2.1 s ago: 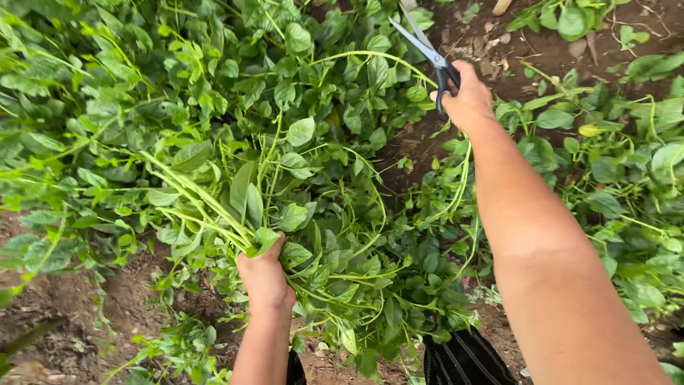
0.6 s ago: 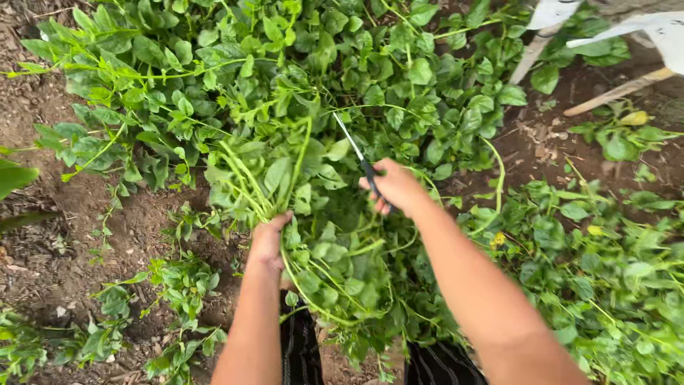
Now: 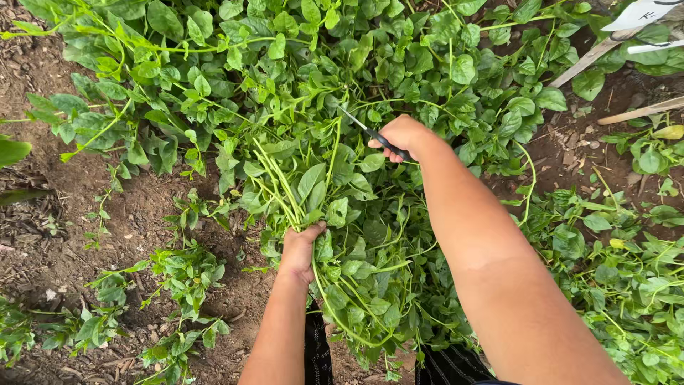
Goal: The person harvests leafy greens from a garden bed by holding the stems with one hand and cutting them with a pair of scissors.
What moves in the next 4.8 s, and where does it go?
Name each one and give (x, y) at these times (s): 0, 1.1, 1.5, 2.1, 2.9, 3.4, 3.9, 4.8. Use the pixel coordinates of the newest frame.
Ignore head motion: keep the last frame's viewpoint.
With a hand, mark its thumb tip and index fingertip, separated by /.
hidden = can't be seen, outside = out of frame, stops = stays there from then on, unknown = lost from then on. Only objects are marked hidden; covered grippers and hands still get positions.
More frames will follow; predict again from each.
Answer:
black-handled scissors: (374, 135) (664, 275) outside outside outside (674, 378) (531, 225) (448, 151)
bunch of leafy green stems: (299, 209) (549, 295) (566, 345) outside hidden outside (279, 265) (305, 242)
left hand: (322, 225)/(321, 218) (558, 374)/(539, 347) outside/(543, 369) outside outside outside (311, 284)/(305, 282) (331, 256)/(326, 250)
right hand: (371, 141)/(378, 145) (606, 336)/(634, 276) outside outside outside outside/(636, 359) (523, 263)/(529, 239) (448, 180)/(458, 159)

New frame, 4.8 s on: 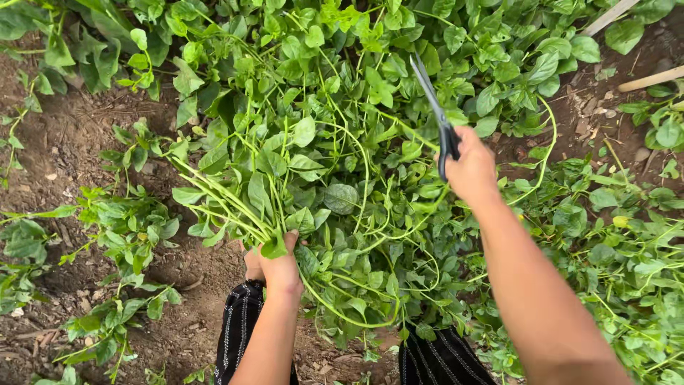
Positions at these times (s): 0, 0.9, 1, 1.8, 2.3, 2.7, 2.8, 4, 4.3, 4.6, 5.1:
black-handled scissors: (442, 124) (500, 213) (505, 194) (307, 74) (311, 94) (302, 99) (290, 103) (479, 105) (477, 118) (440, 169) (385, 207)
bunch of leafy green stems: (265, 214) (294, 211) (286, 213) (130, 275) (182, 242) (186, 239) (187, 235) (212, 223) (200, 229) (268, 210) (322, 211)
left hand: (295, 233)/(290, 225) (322, 226)/(310, 224) (316, 226)/(303, 225) (174, 279)/(159, 279) (230, 253)/(218, 252) (229, 249)/(221, 250) (226, 250)/(219, 249) (254, 234)/(236, 234) (246, 238)/(235, 238) (297, 231)/(291, 229) (358, 229)/(362, 232)
right hand: (438, 158)/(452, 136) (472, 238)/(494, 221) (491, 225)/(512, 205) (318, 98)/(319, 77) (326, 123)/(331, 94) (312, 124)/(327, 99) (299, 130)/(314, 108) (463, 135)/(471, 115) (467, 157)/(474, 129) (424, 202)/(432, 174) (370, 234)/(377, 219)

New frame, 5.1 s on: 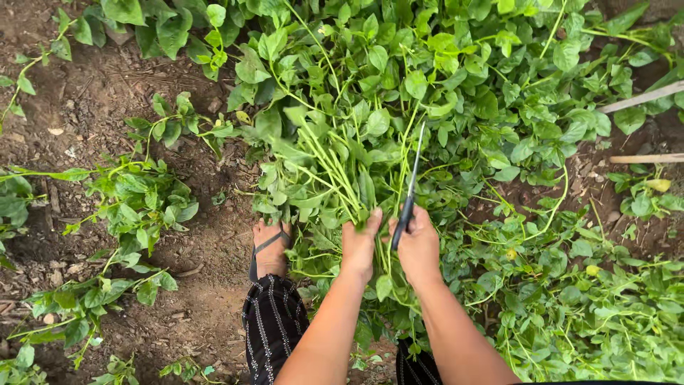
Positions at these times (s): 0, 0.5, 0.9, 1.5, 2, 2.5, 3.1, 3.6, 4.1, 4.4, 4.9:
black-handled scissors: (409, 199) (405, 234) (420, 130) (387, 119) (391, 112) (435, 163) (518, 213) outside outside outside (617, 268)
bunch of leafy green stems: (347, 195) (367, 203) (366, 212) (363, 215) (362, 215) (362, 225) (343, 259) (217, 235) (618, 331) (530, 251) hidden
left hand: (383, 216)/(385, 220) (404, 237)/(405, 234) (400, 246)/(395, 236) (398, 254)/(389, 247) (396, 254)/(389, 251) (387, 276)/(388, 264) (371, 323)/(361, 281) (311, 309)/(292, 269) outside/(615, 323) (547, 288)/(537, 278) (166, 332)/(108, 199)
right hand: (391, 223)/(398, 210) (407, 261)/(415, 240) (435, 150)/(435, 138) (392, 113)/(402, 108) (403, 112)/(409, 116) (416, 186)/(430, 170) (495, 246)/(492, 228) outside outside outside/(595, 353) (585, 333)/(598, 274)

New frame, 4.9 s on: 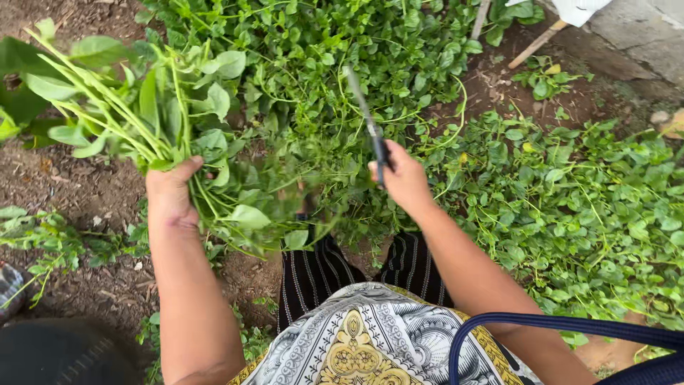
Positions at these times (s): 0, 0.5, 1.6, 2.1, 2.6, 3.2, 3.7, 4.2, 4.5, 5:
black-handled scissors: (374, 135) (355, 147) (342, 111) (327, 104) (316, 113) (338, 105) (351, 106) (363, 78) (334, 94) (332, 105)
bunch of leafy green stems: (160, 134) outside (239, 162) (265, 156) (274, 135) (300, 127) (291, 118) (282, 133) (283, 139) (289, 139)
left hand: (199, 160)/(186, 139) outside (263, 173)/(254, 170) (283, 169)/(278, 167) (292, 149)/(286, 143) (315, 128)/(309, 127) (305, 123)/(303, 118) (292, 130)/(289, 129) (296, 139)/(292, 137) (305, 142)/(298, 141)
right hand: (373, 166)/(377, 142) (359, 166)/(359, 154) (335, 128)/(344, 115) (333, 120)/(335, 108) (321, 130)/(326, 116) (337, 126)/(339, 118) (347, 122)/(349, 116) (350, 69)/(356, 77) (332, 99)/(340, 102) (330, 111)/(330, 109)

